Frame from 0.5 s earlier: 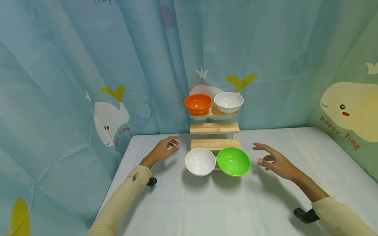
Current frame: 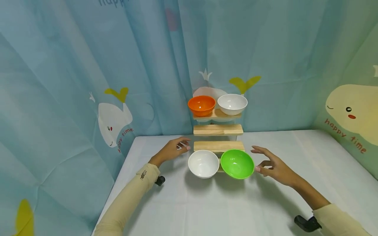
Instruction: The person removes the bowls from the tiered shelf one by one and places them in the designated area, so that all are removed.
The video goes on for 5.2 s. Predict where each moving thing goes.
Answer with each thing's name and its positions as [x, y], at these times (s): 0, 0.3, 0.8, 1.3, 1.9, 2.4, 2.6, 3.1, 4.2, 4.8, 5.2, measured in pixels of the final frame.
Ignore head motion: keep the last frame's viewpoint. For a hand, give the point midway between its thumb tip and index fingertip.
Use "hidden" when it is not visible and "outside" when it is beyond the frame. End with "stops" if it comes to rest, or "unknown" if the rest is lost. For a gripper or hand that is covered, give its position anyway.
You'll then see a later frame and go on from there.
right hand: [261, 157] [258, 160] [256, 164] [255, 165] [251, 164] [249, 164] [249, 164] [248, 164] [247, 164] [251, 164] [255, 165]

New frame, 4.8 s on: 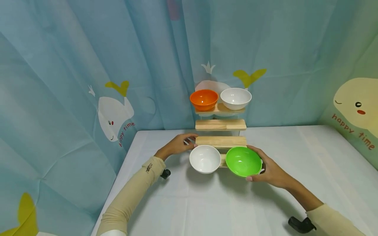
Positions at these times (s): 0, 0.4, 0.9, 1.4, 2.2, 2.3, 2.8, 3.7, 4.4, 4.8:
green plastic bowl: [243, 161] [247, 162] [246, 166] [242, 174] [235, 184] [233, 185] [228, 190] [217, 197] [210, 199] [206, 200]
right hand: [254, 161] [258, 162] [258, 166] [254, 173] [246, 181] [245, 182] [240, 187] [229, 194] [222, 196] [217, 197]

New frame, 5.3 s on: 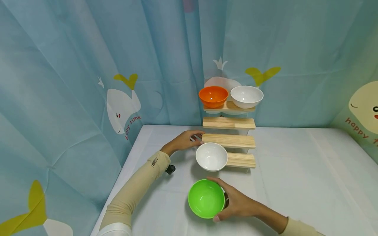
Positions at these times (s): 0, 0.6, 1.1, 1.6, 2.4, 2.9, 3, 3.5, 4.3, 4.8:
green plastic bowl: [206, 199] [200, 198] [196, 199] [190, 196] [183, 198] stops
right hand: [218, 196] [212, 195] [207, 196] [202, 193] [194, 195] [195, 195] [196, 195] [196, 196] [207, 194] [224, 199]

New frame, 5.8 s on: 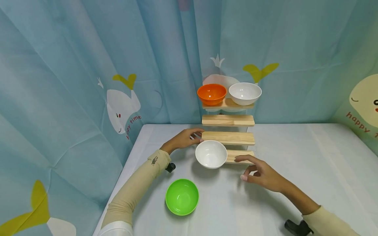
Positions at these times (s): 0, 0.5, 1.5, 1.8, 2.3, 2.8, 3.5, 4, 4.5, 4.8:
white plastic bowl: [211, 154] [211, 154] [211, 154] [211, 154] [211, 155] [210, 154] [211, 154] [214, 156] [217, 162] [218, 164]
right hand: [245, 168] [238, 158] [225, 155] [223, 154] [222, 154] [221, 154] [221, 154] [224, 155] [227, 162] [229, 163]

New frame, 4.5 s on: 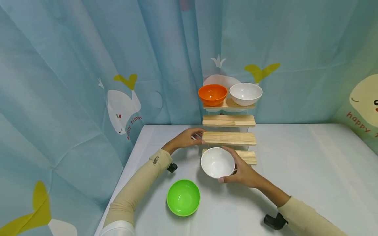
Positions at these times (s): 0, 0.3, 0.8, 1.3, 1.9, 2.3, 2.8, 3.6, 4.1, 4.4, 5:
white plastic bowl: [218, 163] [219, 164] [222, 168] [226, 173] [227, 179] [226, 185] [224, 190] [220, 194] stops
right hand: [228, 162] [230, 163] [232, 168] [238, 172] [239, 178] [238, 183] [235, 187] [232, 191] stops

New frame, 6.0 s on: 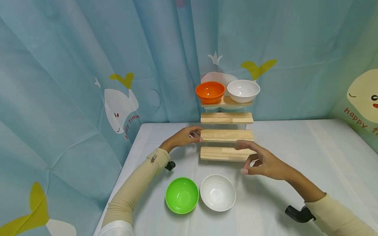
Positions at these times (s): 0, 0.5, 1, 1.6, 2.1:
right hand: [246, 156] [259, 134] [271, 114] [270, 93] [264, 86]

